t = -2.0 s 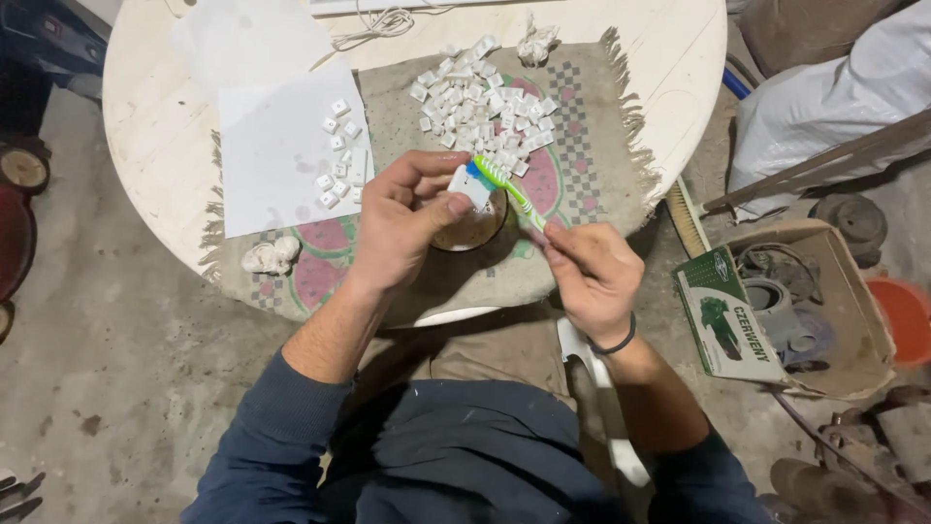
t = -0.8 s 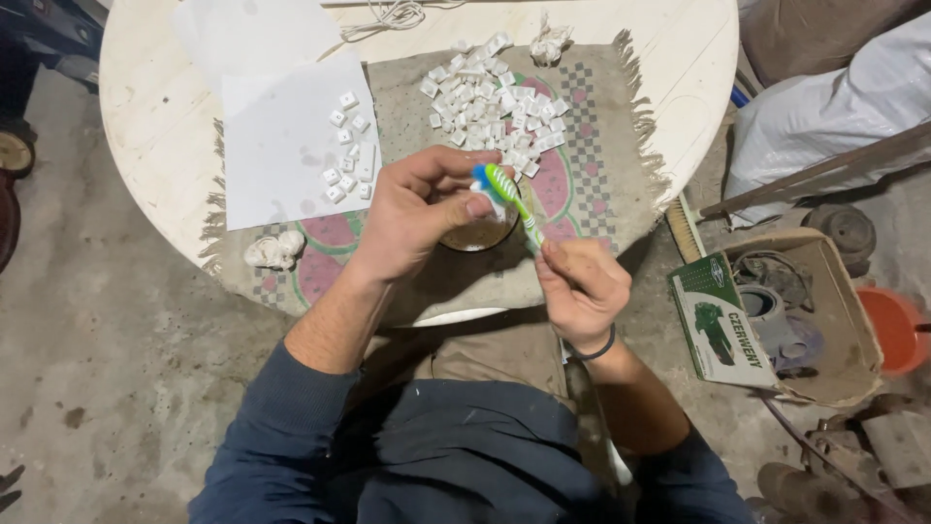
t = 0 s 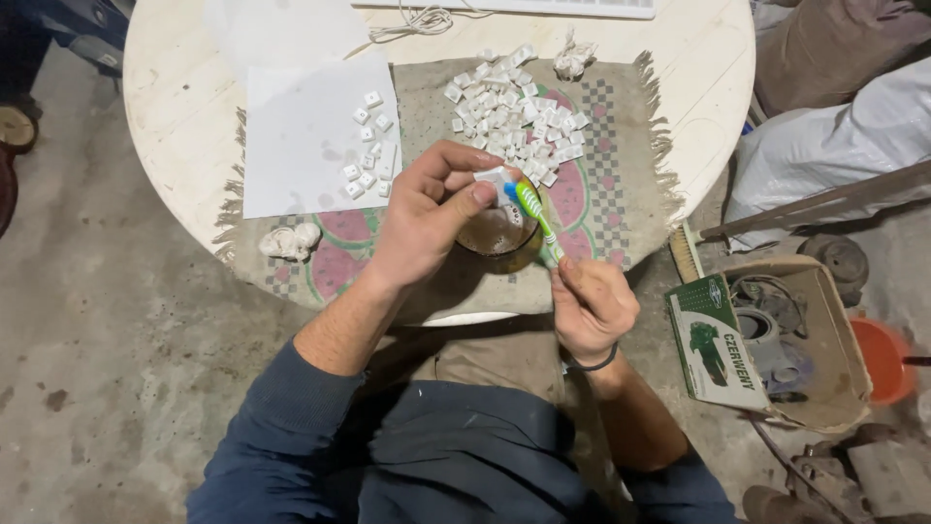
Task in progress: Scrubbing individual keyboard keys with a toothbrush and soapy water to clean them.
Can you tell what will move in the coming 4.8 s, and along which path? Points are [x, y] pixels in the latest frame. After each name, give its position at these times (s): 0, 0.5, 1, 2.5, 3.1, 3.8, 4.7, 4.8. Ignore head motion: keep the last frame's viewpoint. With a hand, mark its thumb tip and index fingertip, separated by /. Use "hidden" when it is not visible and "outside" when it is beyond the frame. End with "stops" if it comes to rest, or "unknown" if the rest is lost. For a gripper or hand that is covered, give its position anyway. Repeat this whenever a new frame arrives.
green and white toothbrush: [553, 250] [561, 236] [588, 247] [589, 228] [555, 232] [562, 245] [582, 259] [577, 257]
wide white keycap: [495, 186] [506, 188] [498, 208] [492, 231] [495, 218] [495, 225] [498, 234] [500, 237]
left hand: [490, 191]/[493, 167] [496, 190]/[494, 126] [496, 214]/[506, 183] [486, 238]/[486, 219] [494, 235]/[493, 208] [496, 227]/[499, 204] [506, 243]/[512, 224] [504, 241]/[511, 222]
right hand: [556, 267]/[566, 258] [561, 258]/[573, 250] [594, 266]/[608, 254] [593, 257]/[614, 227] [519, 240]/[520, 225] [560, 255]/[570, 239] [578, 267]/[592, 250] [574, 265]/[588, 249]

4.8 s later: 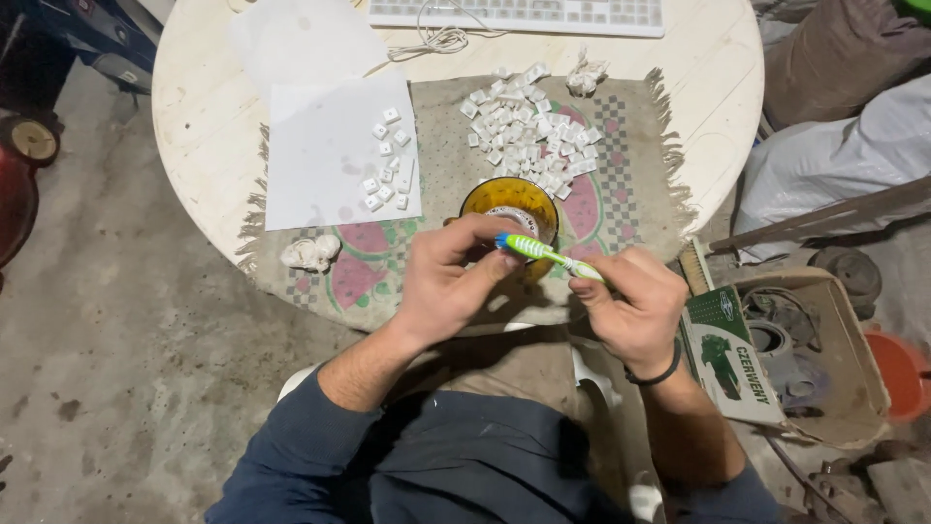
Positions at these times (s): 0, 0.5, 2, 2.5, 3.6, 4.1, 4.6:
left hand: [508, 252]/[514, 234] [509, 254]/[509, 235] [508, 247]/[510, 224] [499, 254]/[506, 224] [499, 264]/[507, 191] [494, 256]/[501, 193] [491, 261]/[502, 198]

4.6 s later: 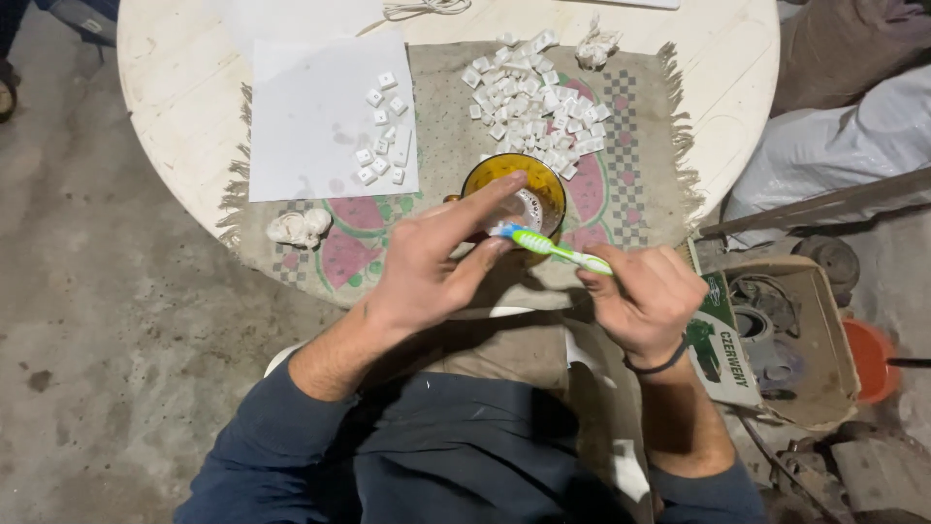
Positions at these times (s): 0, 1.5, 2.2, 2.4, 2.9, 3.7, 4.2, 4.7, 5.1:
green and white toothbrush: [588, 262] [577, 268] [565, 256] [577, 253] [596, 216] [585, 214] [542, 227] [551, 234] [533, 246]
wide white keycap: [499, 231] [499, 247] [508, 252] [513, 259] [463, 206] [482, 202] [490, 199] stops
left hand: [496, 245]/[511, 179] [500, 259]/[513, 223] [507, 261]/[494, 239] [513, 274]/[507, 247] [456, 221]/[472, 190] [481, 215]/[493, 194] [500, 211]/[499, 197] [481, 207]/[490, 190] [484, 212]/[489, 187]
right hand: [577, 263]/[592, 253] [581, 271]/[588, 253] [539, 266]/[543, 239] [534, 268]/[536, 251] [609, 231]/[613, 201] [600, 227]/[611, 213] [568, 245]/[569, 223] [565, 247]/[573, 223] [559, 256]/[566, 230]

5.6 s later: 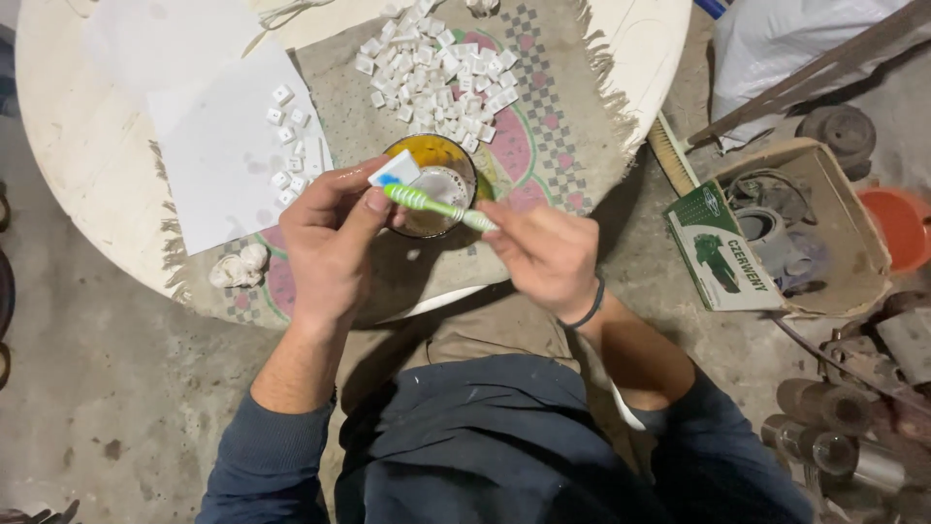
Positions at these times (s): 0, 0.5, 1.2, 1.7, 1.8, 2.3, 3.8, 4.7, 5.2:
green and white toothbrush: [474, 220] [514, 172] [435, 147] stops
wide white keycap: [396, 172] [341, 233] [203, 304] [201, 274] [212, 267] [269, 255] [263, 258] [258, 262] [246, 261]
crumpled white tissue: [239, 266] [239, 266] [239, 266] [255, 247] [264, 251] [310, 243] [296, 245] [323, 260] [326, 265]
left hand: [376, 192]/[381, 167] [318, 239]/[329, 223] [203, 318]/[194, 300] [191, 293]/[188, 269] [211, 284]/[207, 256] [265, 275]/[265, 246] [262, 269]/[255, 246] [251, 273]/[254, 253] [240, 266]/[230, 252]
right hand: [495, 222]/[495, 194] [517, 182]/[514, 166] [219, 276]/[198, 254] [224, 276]/[207, 261] [243, 278]/[211, 264] [287, 267]/[264, 252] [268, 267]/[254, 246] [280, 265]/[276, 253] [297, 261]/[288, 254]

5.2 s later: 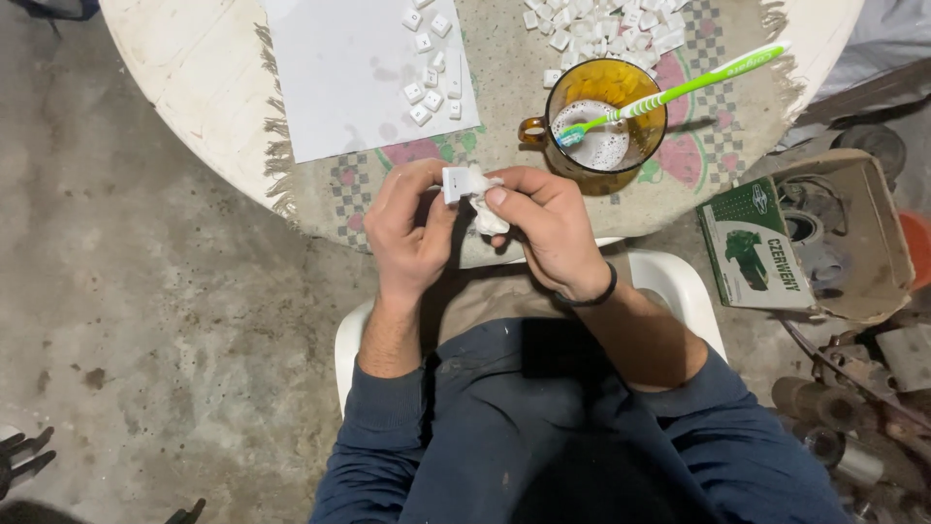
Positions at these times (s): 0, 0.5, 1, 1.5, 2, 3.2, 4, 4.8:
crumpled white tissue: [486, 205] [500, 202] [487, 202] [498, 202] [478, 188] [475, 186] [556, 221] [456, 228]
left hand: [450, 188]/[445, 170] [461, 194]/[451, 174] [462, 196]/[455, 174] [456, 186]/[449, 169] [459, 188]/[451, 169] [480, 212]/[474, 187] [440, 193]/[424, 181] [436, 219]/[434, 178]
right hand: [497, 193]/[481, 185] [498, 209]/[499, 190] [492, 206]/[492, 193] [501, 210]/[505, 193] [481, 199]/[486, 186] [497, 219]/[478, 199] [571, 238]/[567, 222] [467, 243]/[471, 205]

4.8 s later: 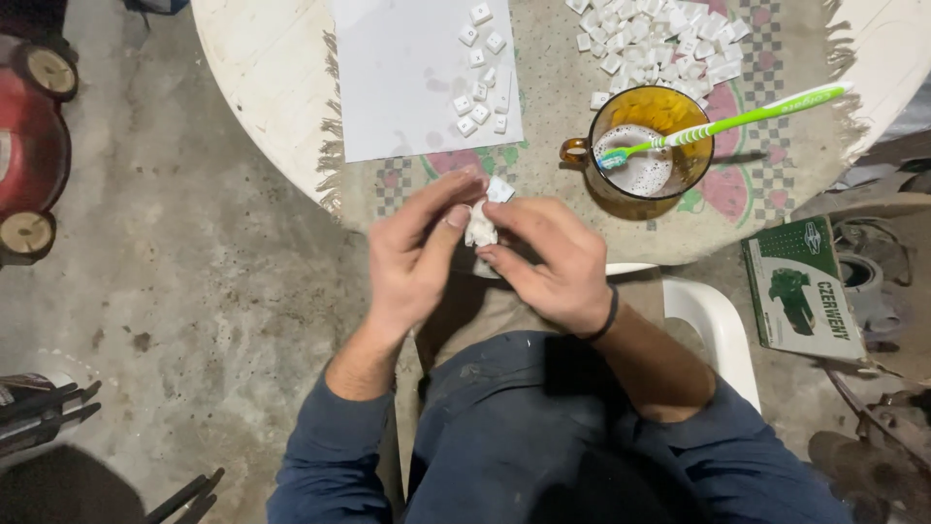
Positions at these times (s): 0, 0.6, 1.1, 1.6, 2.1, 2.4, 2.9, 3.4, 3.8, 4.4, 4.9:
wide white keycap: [499, 191] [499, 191] [485, 194] [483, 187] [498, 192] [488, 204] [493, 207] [493, 209] [501, 209] [491, 210] [493, 207]
crumpled white tissue: [480, 229] [457, 228] [500, 207] [487, 205] [502, 209] [502, 220] [510, 208] [517, 198] [522, 188] [507, 206] hidden
left hand: [462, 219]/[463, 178] [362, 288]/[423, 171] [470, 212]/[480, 171] [474, 205]/[485, 161] [479, 211]/[476, 185] [480, 221]/[478, 200] [491, 224]/[488, 198] [493, 225]/[488, 200] [486, 219]/[487, 194] [479, 212]/[480, 194] [480, 209]/[481, 196]
right hand: [490, 244]/[497, 207] [473, 254]/[465, 236] [515, 215]/[502, 198] [494, 234]/[486, 206] [518, 216]/[515, 200] [521, 224]/[512, 212] [528, 220]/[516, 205] [517, 236]/[508, 212] [544, 197]/[530, 178] [523, 220]/[510, 203] [521, 237]/[503, 207]

